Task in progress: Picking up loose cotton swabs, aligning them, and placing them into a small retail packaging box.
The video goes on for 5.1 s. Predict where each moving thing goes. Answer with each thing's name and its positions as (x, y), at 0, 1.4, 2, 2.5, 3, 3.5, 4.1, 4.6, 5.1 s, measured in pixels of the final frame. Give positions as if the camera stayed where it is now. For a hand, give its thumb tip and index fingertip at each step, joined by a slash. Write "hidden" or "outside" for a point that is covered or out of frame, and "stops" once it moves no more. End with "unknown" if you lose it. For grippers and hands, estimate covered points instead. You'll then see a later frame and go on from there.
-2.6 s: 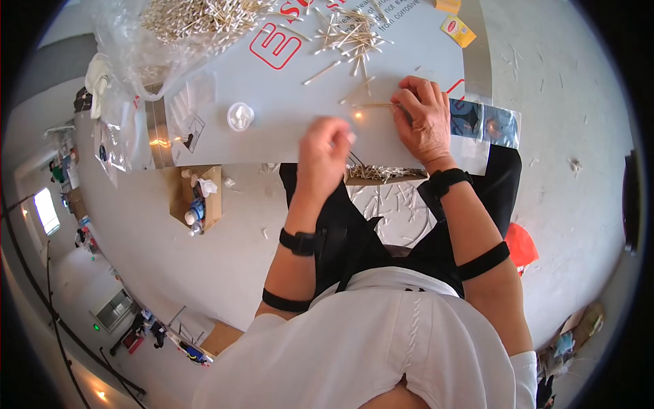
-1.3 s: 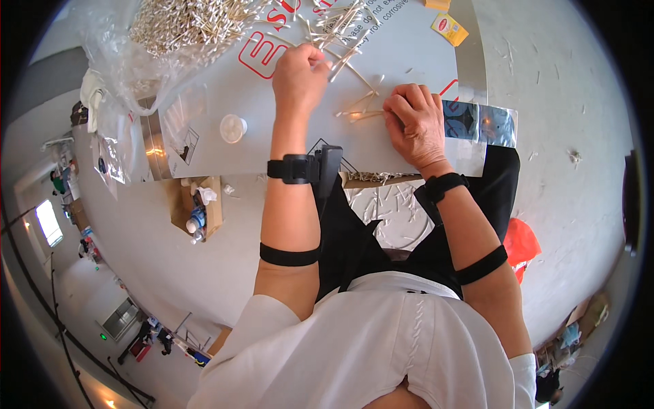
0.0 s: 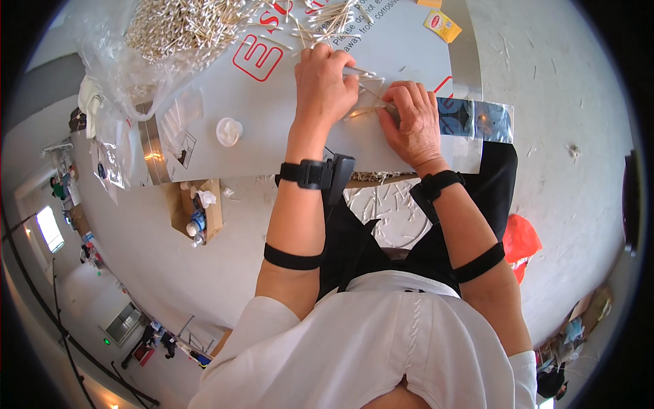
bunch of cotton swabs: (368, 106) (362, 97) (369, 93) (374, 93) (360, 94) stops
left hand: (350, 78)/(350, 66) (335, 68)/(323, 64) (350, 68)/(358, 53) (355, 83)/(354, 79) (345, 26)/(328, 20) (333, 36)/(324, 36) (331, 68)/(331, 61) (335, 75)/(333, 73) (329, 122)/(328, 119)

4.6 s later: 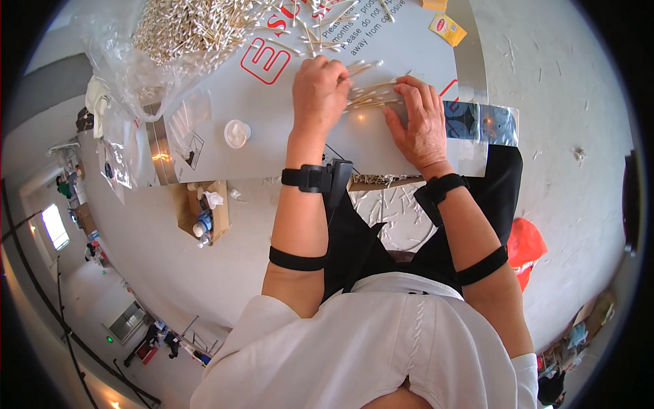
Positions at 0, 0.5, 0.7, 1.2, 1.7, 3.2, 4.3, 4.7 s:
bunch of cotton swabs: (371, 96) (371, 96) (371, 96) (371, 96) (368, 93) (375, 90) (403, 93) (394, 94)
left hand: (343, 78)/(341, 76) (337, 124)/(336, 122) (357, 167)/(357, 162) (347, 114)/(340, 102) (340, 84)/(337, 78) (356, 92)/(360, 76) (406, 93)/(375, 54) (378, 97)/(376, 76)
right hand: (390, 110)/(398, 88) (410, 107)/(405, 89) (413, 107)/(407, 89) (411, 111)/(409, 102) (410, 111)/(410, 102) (410, 111)/(407, 93) (443, 92)/(443, 74) (427, 75)/(414, 55)

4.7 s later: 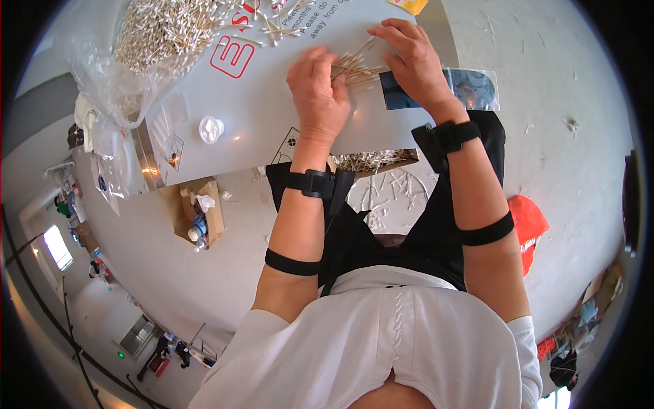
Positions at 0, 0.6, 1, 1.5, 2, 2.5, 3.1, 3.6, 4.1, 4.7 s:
left hand: (345, 78)/(339, 56) (326, 53)/(322, 49) (356, 74)/(334, 45) (352, 53)/(307, 30) (322, 48)/(322, 44) (326, 48)/(330, 45) (330, 64)/(327, 51) (317, 63)/(311, 44) (330, 100)/(332, 97) (303, 82)/(280, 61)
right hand: (391, 49)/(374, 29) (375, 48)/(375, 45) (390, 51)/(385, 44) (394, 60)/(391, 51) (392, 63)/(390, 55) (391, 64)/(390, 55) (409, 60)/(400, 47) (394, 55)/(385, 39) (382, 89)/(381, 79) (397, 64)/(396, 44)

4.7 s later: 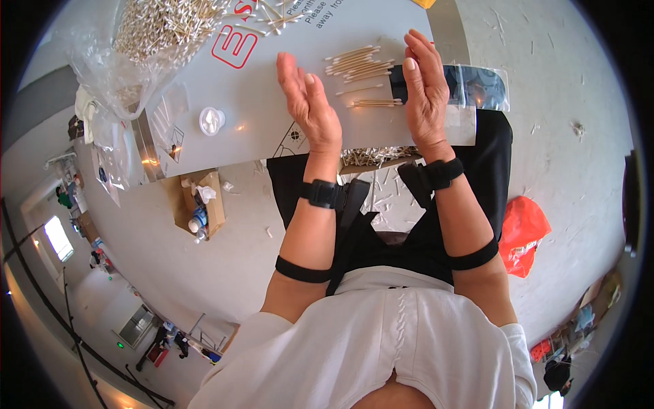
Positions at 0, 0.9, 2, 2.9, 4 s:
bunch of cotton swabs: (360, 66) (362, 69) (371, 83) (370, 78) (368, 77)
left hand: (308, 73)/(284, 52) (323, 71)/(310, 48) (333, 63)/(316, 38) (328, 118)/(320, 102) (333, 68)/(335, 55)
right hand: (407, 58)/(407, 38) (405, 60)/(402, 39) (406, 56)/(401, 31) (418, 118)/(416, 111) (371, 93)/(379, 52)

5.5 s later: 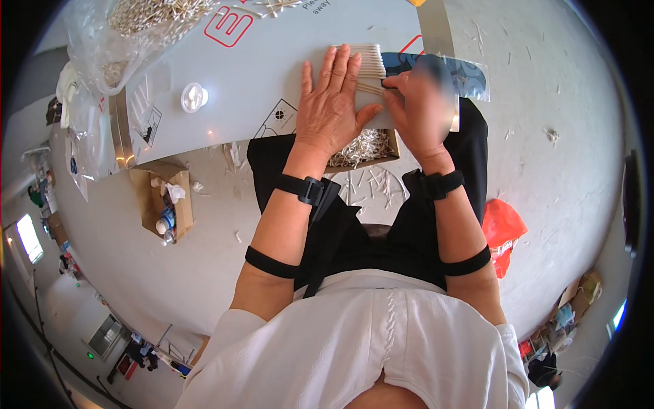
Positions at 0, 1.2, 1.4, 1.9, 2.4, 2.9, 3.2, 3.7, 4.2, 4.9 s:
pair of cotton swabs: hidden hidden hidden hidden hidden (362, 47) (361, 47) (353, 36) stops
right hand: (389, 94)/(387, 83) (386, 79)/(385, 68) (386, 80)/(385, 70) (385, 73)/(384, 61) (385, 74)/(383, 66) (385, 62)/(381, 52) (382, 60)/(380, 51) (387, 52)/(380, 40) (385, 91)/(382, 55) (427, 97)/(450, 62)

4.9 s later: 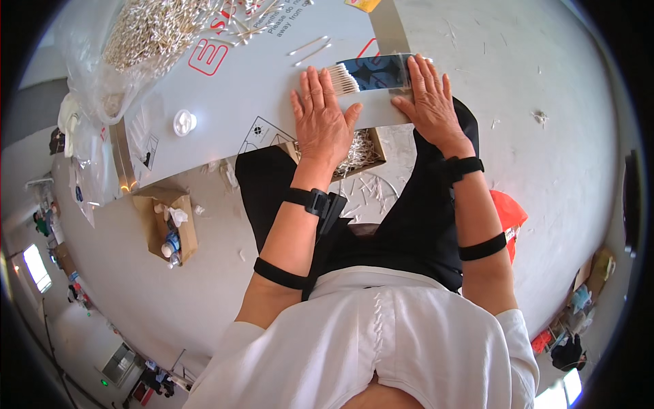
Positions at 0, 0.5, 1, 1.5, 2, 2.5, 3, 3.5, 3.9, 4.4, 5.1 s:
bunch of cotton swabs: (339, 80) (375, 66) (384, 67) (397, 71) (398, 71) (399, 71) (403, 70) (406, 71) (402, 71) (397, 73) (396, 75)
clear plastic sleeve over dark blue card: (393, 72) (424, 66) (405, 67) (407, 69) (424, 68) (432, 67) (438, 66) (439, 68) (429, 66) stops
left hand: (357, 104)/(322, 70) (390, 91)/(356, 55) (406, 93)/(369, 55) (416, 99)/(385, 60) (381, 69)/(349, 40) (372, 51)/(355, 33) (381, 50)/(362, 32) (386, 51)/(368, 33) (377, 52)/(359, 34) (344, 4)/outside (339, 17)/(335, 2)
right hand: (394, 96)/(411, 59) (401, 72)/(404, 71) (399, 70)/(407, 70) (399, 70)/(407, 72) (432, 80)/(424, 86) (414, 59)/(409, 62) (414, 57)/(408, 61) (413, 58)/(408, 63) (431, 62)/(415, 68) (449, 70)/(434, 70) (440, 72)/(425, 72)

